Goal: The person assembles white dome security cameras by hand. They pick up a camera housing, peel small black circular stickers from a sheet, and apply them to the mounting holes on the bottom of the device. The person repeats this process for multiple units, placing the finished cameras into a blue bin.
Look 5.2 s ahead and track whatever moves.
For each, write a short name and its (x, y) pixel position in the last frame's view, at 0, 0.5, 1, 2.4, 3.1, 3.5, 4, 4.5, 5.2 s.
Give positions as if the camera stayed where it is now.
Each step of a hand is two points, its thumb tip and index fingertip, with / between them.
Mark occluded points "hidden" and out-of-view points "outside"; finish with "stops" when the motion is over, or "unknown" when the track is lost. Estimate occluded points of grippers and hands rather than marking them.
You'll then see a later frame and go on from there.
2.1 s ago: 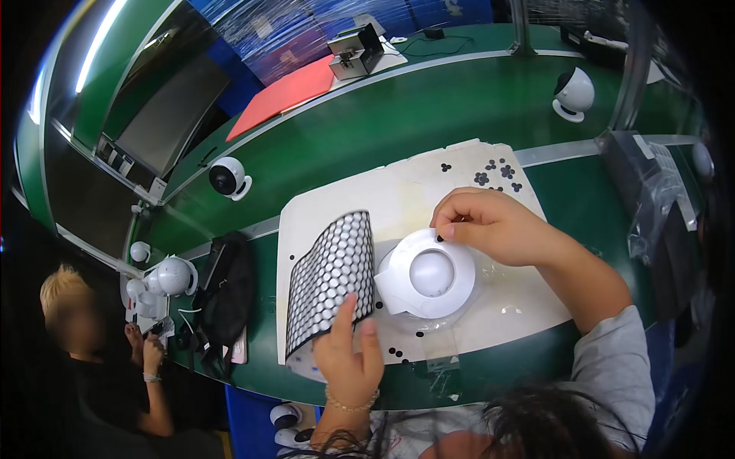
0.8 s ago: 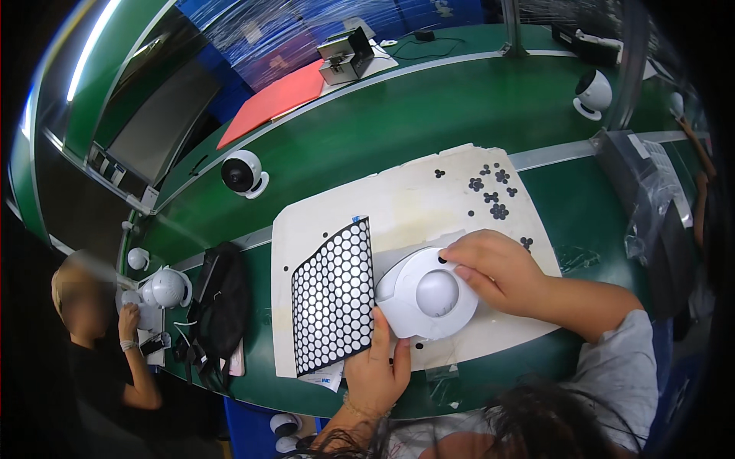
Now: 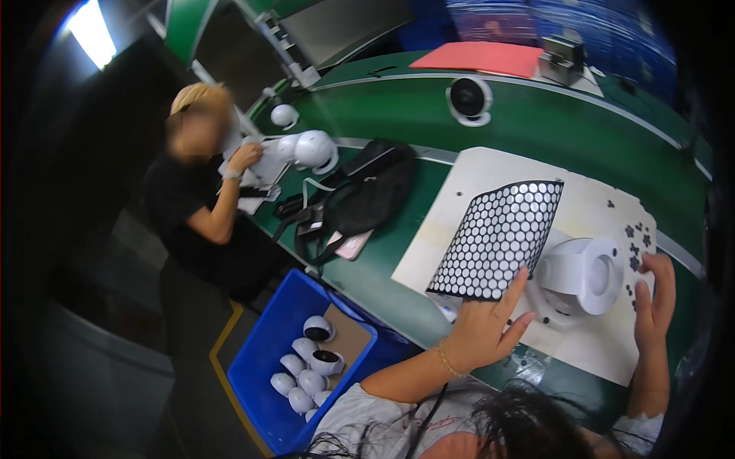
black sticker sheet with white dot pattern: (496, 243) (628, 364) hidden hidden hidden hidden hidden hidden hidden
left hand: (524, 318)/(520, 271) (524, 425)/(555, 421) (502, 403)/(523, 396) (288, 348)/(286, 343) (465, 300)/(475, 289) (458, 302)/(468, 286) unknown
right hand: (634, 288)/(640, 257) (643, 424)/(668, 396) unknown

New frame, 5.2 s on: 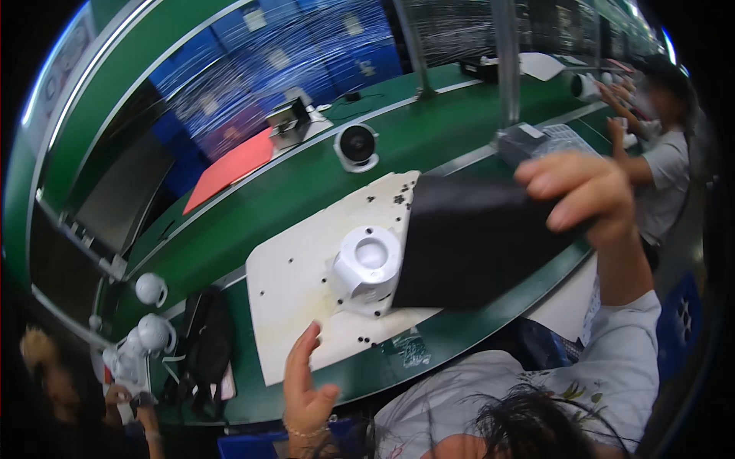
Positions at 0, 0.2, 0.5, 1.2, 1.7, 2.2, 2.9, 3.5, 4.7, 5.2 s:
black sticker sheet: (482, 241) (411, 371) (365, 365) (373, 364) (377, 335) (395, 317) (395, 318) (407, 324) stops
left hand: (339, 385)/(313, 332) (389, 423)/(379, 363) (371, 387)/(345, 370) (362, 393)/(343, 365) (360, 341)/(345, 337) (365, 325)/(361, 331) (376, 322)/(369, 325) (392, 331)/(386, 321) (387, 328)/(383, 320) (385, 326)/(379, 319)
right hand: (579, 224)/(555, 223) (454, 294)/(428, 318) (405, 334)/(368, 327) (396, 352)/(371, 310) (400, 314)/(383, 286) (414, 290)/(410, 285) (402, 294)/(380, 284) (363, 244)/(331, 209) (386, 273)/(363, 236) (392, 279)/(369, 256)

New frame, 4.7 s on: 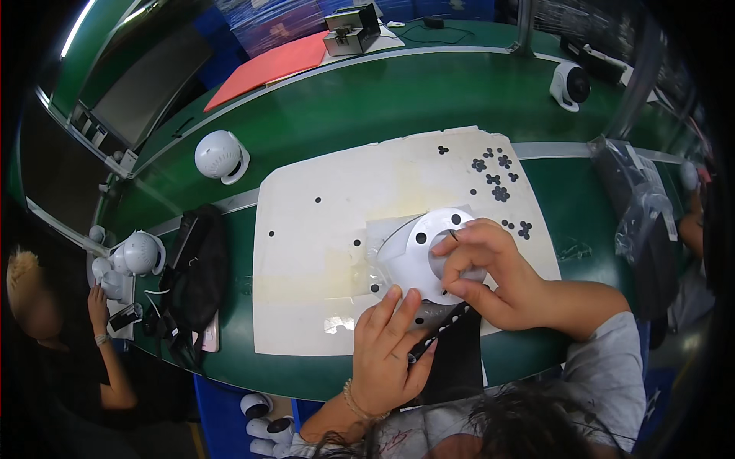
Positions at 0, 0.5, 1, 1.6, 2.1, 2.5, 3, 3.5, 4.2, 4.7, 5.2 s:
black sticker sheet: (452, 353) (450, 352) (451, 344) (453, 344) (451, 346) (449, 350) (418, 339) (425, 342) (422, 352) (437, 352) (430, 351)
white dome security camera: (431, 255) (432, 253) (437, 254) (437, 252) (436, 256) (475, 118) (537, 98) stops
white dome security camera: (220, 156) (220, 156) (220, 156) (220, 156) (220, 156) (220, 156) (220, 156) (330, 121) (431, 259) stops
left hand: (426, 343)/(424, 332) (424, 340)/(420, 331) (424, 338)/(420, 330) (421, 340)/(418, 330) (420, 340)/(417, 330) (423, 341)/(420, 326) (391, 358)/(388, 339) (399, 355)/(399, 335) (389, 348)/(377, 340) (397, 346)/(387, 340) (400, 345)/(388, 339)
right hand: (456, 288)/(453, 235) (460, 296)/(447, 265) (493, 271)/(491, 261) (480, 275)/(478, 266) (480, 260)/(459, 240) (495, 132)/(491, 124) (376, 168)/(373, 161) (357, 125)/(364, 113) (492, 296)/(494, 254) (480, 308)/(478, 292) (489, 327)/(495, 311)

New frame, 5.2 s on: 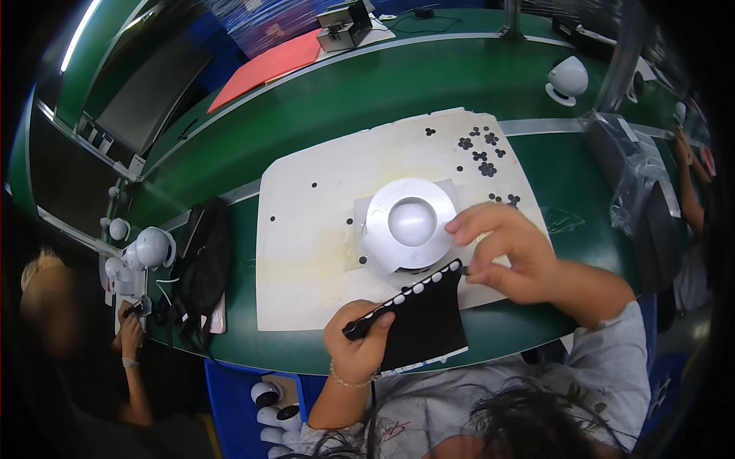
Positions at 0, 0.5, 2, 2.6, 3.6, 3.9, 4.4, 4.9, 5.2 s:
black sticker sheet: (418, 321) (420, 319) (443, 316) (439, 320) (442, 326) (443, 326) (442, 325) (439, 324) (435, 324)
left hand: (389, 315)/(376, 308) (404, 313)/(398, 300) (411, 329)/(420, 303) (413, 326)/(422, 300) (420, 315)/(419, 301) (419, 315)/(419, 301) (418, 313)/(418, 298) (419, 311)/(418, 299) (415, 313)/(407, 304)
right hand: (466, 288)/(467, 270) (444, 324)/(419, 328) (435, 215)/(417, 172) (407, 231)/(382, 189) (442, 265)/(446, 263) (442, 263)/(446, 261) (449, 270)/(446, 258) (452, 299)/(437, 263) (454, 310)/(441, 278)

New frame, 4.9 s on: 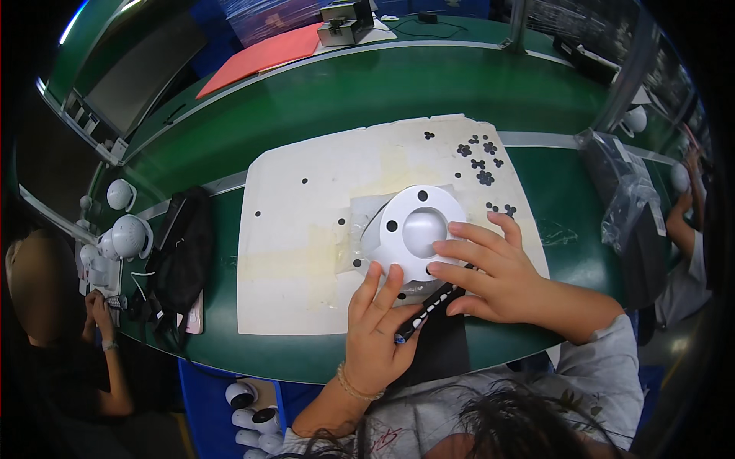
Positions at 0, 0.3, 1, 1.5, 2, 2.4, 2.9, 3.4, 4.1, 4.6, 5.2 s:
black sticker sheet: (436, 333) (434, 333) (437, 331) (437, 326) (437, 324) (437, 326) (437, 325) (422, 331) (433, 303) (440, 278) (429, 325)
white dome security camera: (415, 234) (417, 234) (420, 235) (426, 232) (428, 231) (431, 232) (437, 233) (495, 83) (613, 102) stops
white dome security camera: (265, 420) (265, 420) (265, 420) (265, 420) (265, 420) (265, 420) (265, 420) (265, 420) (265, 420) (282, 427) (250, 413)
left hand: (414, 319)/(415, 307) (412, 321)/(404, 312) (414, 325)/(410, 317) (416, 323)/(410, 318) (414, 322)/(410, 316) (413, 321)/(410, 314) (412, 320)/(410, 313) (406, 314)/(395, 311) (342, 330)/(309, 304) (269, 410)/(268, 424) (246, 413)/(250, 407)
right hand: (452, 308)/(440, 270) (454, 319)/(445, 286) (472, 267)/(471, 262) (465, 248)/(463, 241) (464, 249)/(464, 241) (465, 259)/(459, 244) (456, 241)/(439, 232) (500, 118)/(495, 108) (459, 251)/(458, 230) (479, 235)/(484, 218) (470, 297)/(469, 279)

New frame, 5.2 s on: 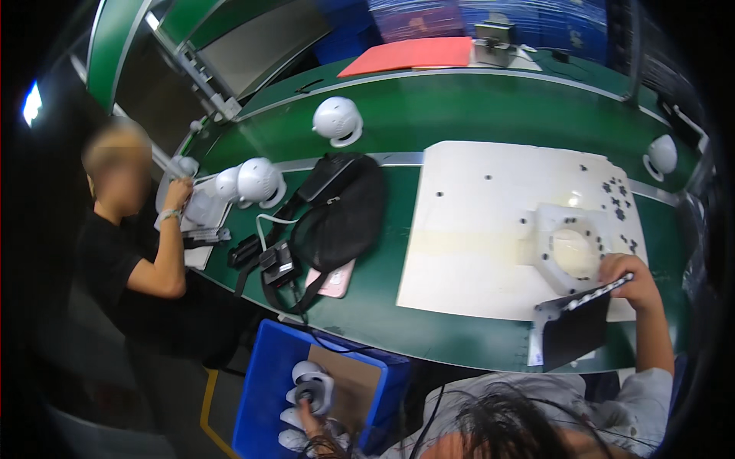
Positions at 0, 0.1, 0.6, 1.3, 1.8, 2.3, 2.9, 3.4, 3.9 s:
black sticker sheet: (577, 321) (579, 332) (590, 339) (596, 310) (590, 307) (584, 305) (594, 306) (584, 313) (584, 313)
white dome security camera: (312, 394) (288, 394) (567, 262) (594, 244) stops
left hand: (311, 393)/(312, 388) (299, 388)/(304, 369) (547, 213)/(556, 213) (572, 263)/(560, 222) (563, 299)/(561, 280) (563, 293)/(562, 280) (568, 297)/(566, 285) (568, 302)/(578, 285) (556, 322)/(574, 298)
right hand: (612, 300)/(613, 285) (610, 316)/(607, 304) (614, 320)/(612, 311) (615, 291)/(611, 276) (621, 284)/(626, 249) (624, 284)/(627, 279) (623, 295)/(633, 283) (625, 268)/(635, 246) (619, 229)/(630, 182)

